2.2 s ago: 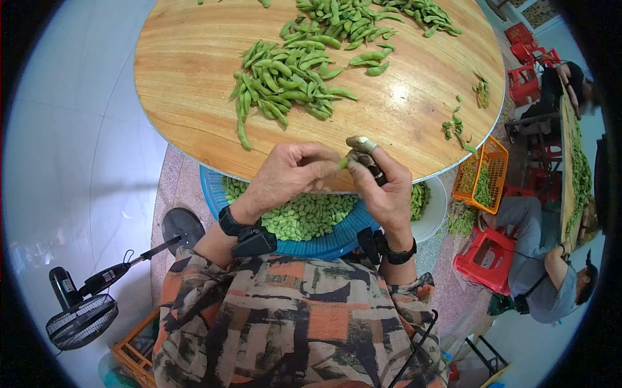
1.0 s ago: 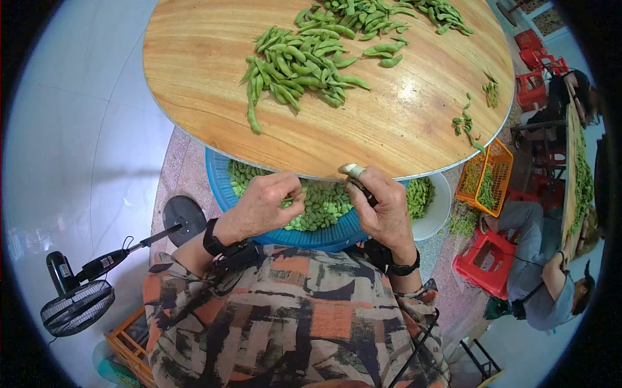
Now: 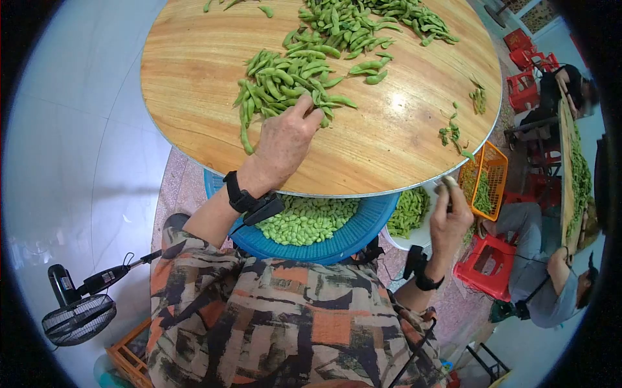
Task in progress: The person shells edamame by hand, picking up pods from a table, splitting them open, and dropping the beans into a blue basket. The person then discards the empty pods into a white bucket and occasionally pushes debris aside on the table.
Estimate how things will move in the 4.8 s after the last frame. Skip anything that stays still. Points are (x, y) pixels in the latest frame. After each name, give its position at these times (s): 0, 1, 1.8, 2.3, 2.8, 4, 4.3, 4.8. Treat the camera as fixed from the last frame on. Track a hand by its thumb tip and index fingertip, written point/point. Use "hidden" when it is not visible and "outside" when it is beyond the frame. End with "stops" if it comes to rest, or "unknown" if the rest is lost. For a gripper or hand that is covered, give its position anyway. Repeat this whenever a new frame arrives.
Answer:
green edamame pod: (317, 110) (348, 159) (338, 174) (336, 169) (334, 173) (413, 173) (432, 179) hidden
left hand: (315, 127)/(316, 118) (337, 163)/(338, 161) (334, 167)/(335, 177) (320, 159)/(335, 156) (331, 174)/(336, 164) (420, 92)/(428, 89) (339, 91)/(355, 112) (297, 205)/(307, 200)
right hand: (444, 188)/(447, 178) (357, 167)/(352, 153) (354, 175)/(346, 168) (355, 170)/(352, 158) (351, 173)/(349, 162) (426, 174)/(427, 161) (441, 184)/(443, 172) (469, 203)/(476, 195)

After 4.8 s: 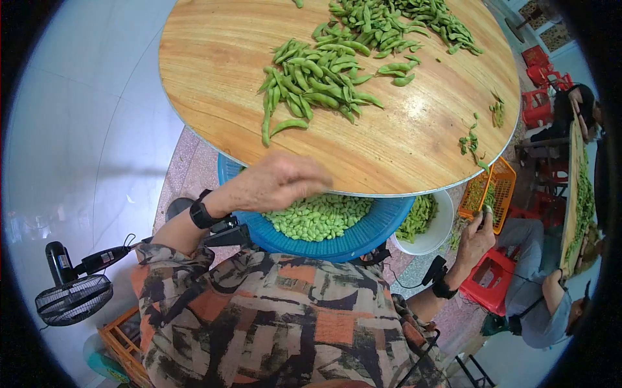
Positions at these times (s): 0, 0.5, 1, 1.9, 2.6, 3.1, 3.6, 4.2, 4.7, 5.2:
curved green edamame pod: (289, 124) (337, 141) (360, 161) (363, 171) (361, 166) (359, 161) (356, 180) (351, 181) (362, 188) (356, 193)
left hand: (320, 200)/(329, 197) (328, 145)/(329, 134) (348, 171)/(345, 165) (352, 178)/(354, 168) (363, 175)/(367, 174) (363, 168)/(364, 163) (358, 178)/(359, 171) (355, 189)/(355, 180) (358, 189)/(359, 179) (352, 200)/(359, 186)
right hand: (481, 214)/(488, 207) (411, 179)/(410, 161) (369, 170)/(359, 158) (376, 176)/(368, 163) (381, 179)/(377, 160) (365, 187)/(354, 176) (361, 194)/(354, 185) (366, 191)/(364, 180) (376, 188)/(378, 168) (367, 195)/(369, 177)

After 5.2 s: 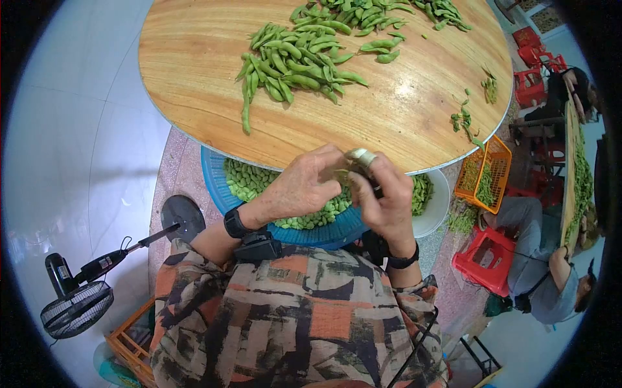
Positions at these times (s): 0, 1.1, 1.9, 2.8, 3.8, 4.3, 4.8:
slim green edamame pod: (246, 118) (244, 109) (330, 146) (338, 165) (437, 192) hidden hidden
green edamame pod: hidden hidden (286, 92) (286, 92) (286, 92) (289, 116) (345, 152)
left hand: (339, 184)/(346, 168) (246, 118)/(238, 114) (320, 156)/(318, 151) (330, 166)/(334, 176) (278, 131)/(275, 127) (281, 132)/(275, 126) (333, 164)/(333, 156)
right hand: (355, 177)/(355, 157) (452, 193)/(450, 185) (340, 155)/(326, 143) (350, 171)/(343, 161) (449, 201)/(444, 186) (388, 171)/(383, 153) (360, 152)/(349, 144)

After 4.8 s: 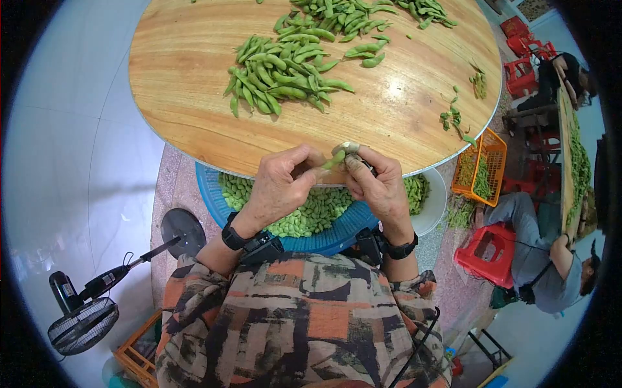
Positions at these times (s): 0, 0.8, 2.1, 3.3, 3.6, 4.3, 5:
green edamame pod: (334, 160) (337, 163) (331, 163) (320, 183) (323, 185) (384, 206) hidden
left hand: (323, 172)/(322, 165) (335, 180)/(332, 169) (332, 169)/(333, 165) (325, 193)/(336, 171) (326, 195)/(340, 182) (310, 221)/(318, 218) (242, 115)/(232, 117)
right hand: (349, 159)/(337, 152) (352, 174)/(346, 159) (344, 167)/(341, 152) (342, 190)/(337, 176) (342, 184)/(337, 165) (399, 199)/(394, 185) (386, 189)/(381, 181)

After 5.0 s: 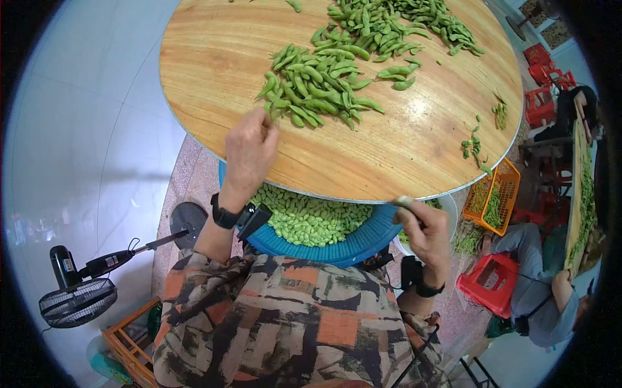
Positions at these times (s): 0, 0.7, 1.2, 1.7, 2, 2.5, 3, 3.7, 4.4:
green edamame pod: (269, 113) (356, 185) (362, 189) (363, 196) (356, 194) (343, 193) (352, 185) (355, 199) (355, 206)
left hand: (275, 122)/(265, 123) (346, 199)/(343, 192) (353, 200)/(348, 196) (356, 206)/(352, 197) (347, 205)/(348, 192) (342, 200)/(360, 185) (348, 199)/(352, 182) (337, 194)/(342, 184) (349, 211)/(348, 212)
right hand: (405, 210)/(401, 201) (362, 201)/(354, 187) (366, 200)/(357, 187) (367, 215)/(359, 205) (363, 211)/(360, 198) (355, 206)/(356, 192) (362, 203)/(364, 189) (363, 211)/(362, 197) (366, 217)/(360, 198)

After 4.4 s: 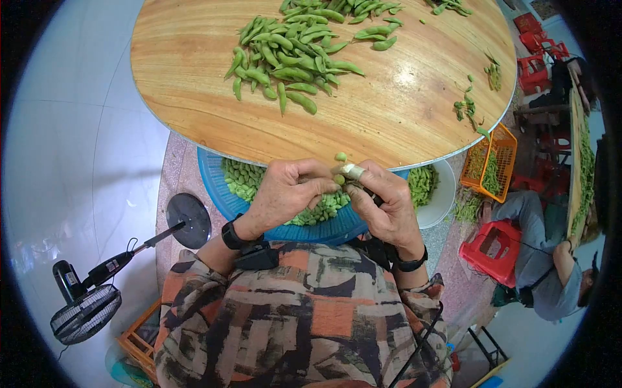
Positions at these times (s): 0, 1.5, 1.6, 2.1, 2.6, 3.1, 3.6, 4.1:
green edamame pod: (339, 178) (300, 201) (308, 198) (418, 179) hidden hidden hidden hidden
slim green edamame pod: (282, 97) (282, 97) (282, 97) (282, 97) (276, 96) (280, 115) (341, 150) (339, 166)
left hand: (333, 185)/(332, 186) (300, 204)/(294, 202) (304, 202)/(304, 205) (322, 152)/(322, 128) (276, 105)/(265, 100) (281, 115)/(276, 105) (332, 155)/(337, 150) (344, 173)/(343, 179)
right hand: (352, 190)/(343, 170) (330, 189)/(330, 174) (336, 195)/(335, 177) (421, 181)/(428, 162) (437, 172)/(439, 159) (366, 165)/(360, 150) (355, 164)/(346, 145) (351, 170)/(345, 156)

